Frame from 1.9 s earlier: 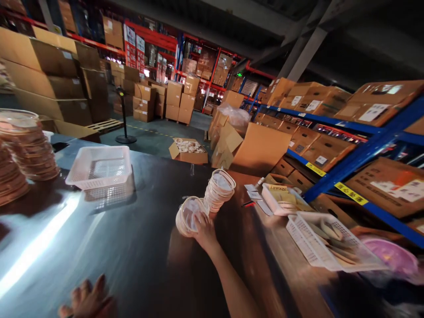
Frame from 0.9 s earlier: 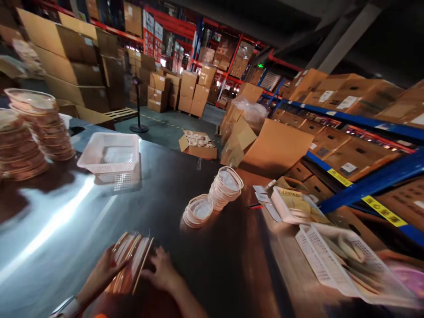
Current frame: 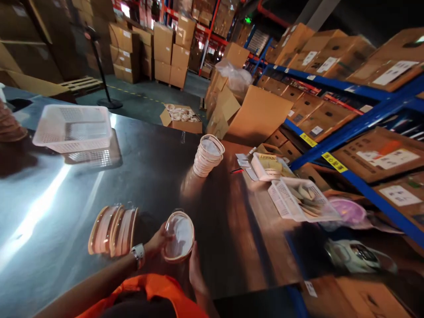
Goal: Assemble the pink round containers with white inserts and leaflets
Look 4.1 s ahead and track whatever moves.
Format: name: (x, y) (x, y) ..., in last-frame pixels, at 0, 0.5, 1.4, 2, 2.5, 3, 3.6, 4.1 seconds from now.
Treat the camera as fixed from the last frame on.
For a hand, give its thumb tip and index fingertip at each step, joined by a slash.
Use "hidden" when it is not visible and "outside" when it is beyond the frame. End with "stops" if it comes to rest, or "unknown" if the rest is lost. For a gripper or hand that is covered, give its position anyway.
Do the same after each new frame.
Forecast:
short stack of pink round containers: (178, 237) (167, 240) (165, 235) stops
single pink round container: hidden (199, 233) (108, 306) outside outside outside outside outside
left hand: (175, 235)/(175, 222) (165, 242)/(162, 231) (115, 284)/(133, 249) outside/(34, 262) outside outside outside outside

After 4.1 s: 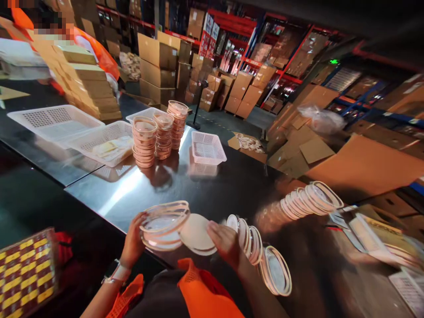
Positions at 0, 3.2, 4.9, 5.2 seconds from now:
single pink round container: (164, 226) (188, 203) stops
pair of beige bra pads: (197, 233) (191, 221) (183, 218) (188, 225)
white printed leaflet packet: hidden (249, 219) (206, 219) (206, 219)
left hand: (148, 229)/(146, 218) (177, 206)/(182, 196) (183, 195)/(182, 203) (192, 216)/(190, 220)
right hand: (212, 234)/(203, 232) (246, 222)/(242, 214) (196, 223)/(189, 212) (191, 227)/(188, 232)

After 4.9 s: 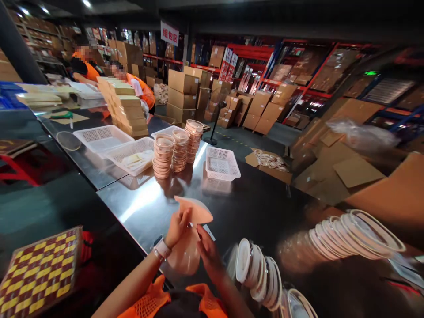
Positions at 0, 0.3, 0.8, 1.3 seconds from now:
pair of beige bra pads: (189, 231) (193, 240) (176, 235) (143, 242)
left hand: (190, 208)/(189, 216) (197, 230)/(196, 236) (191, 229)/(190, 234) unknown
right hand: (201, 239)/(196, 227) (195, 242)/(192, 249) (192, 249)/(187, 247) (189, 270)/(176, 248)

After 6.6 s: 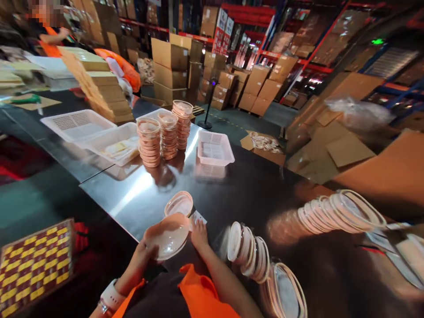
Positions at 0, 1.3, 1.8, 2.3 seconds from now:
pair of beige bra pads: (167, 236) (199, 270) (212, 253) (217, 245)
white printed leaflet packet: (198, 219) hidden (198, 268) (204, 265)
left hand: (163, 242)/(157, 237) (199, 212)/(198, 211) (199, 249)/(201, 248) (204, 247)/(206, 238)
right hand: (192, 228)/(191, 221) (211, 270)/(208, 257) (218, 264)/(210, 250) (221, 256)/(212, 246)

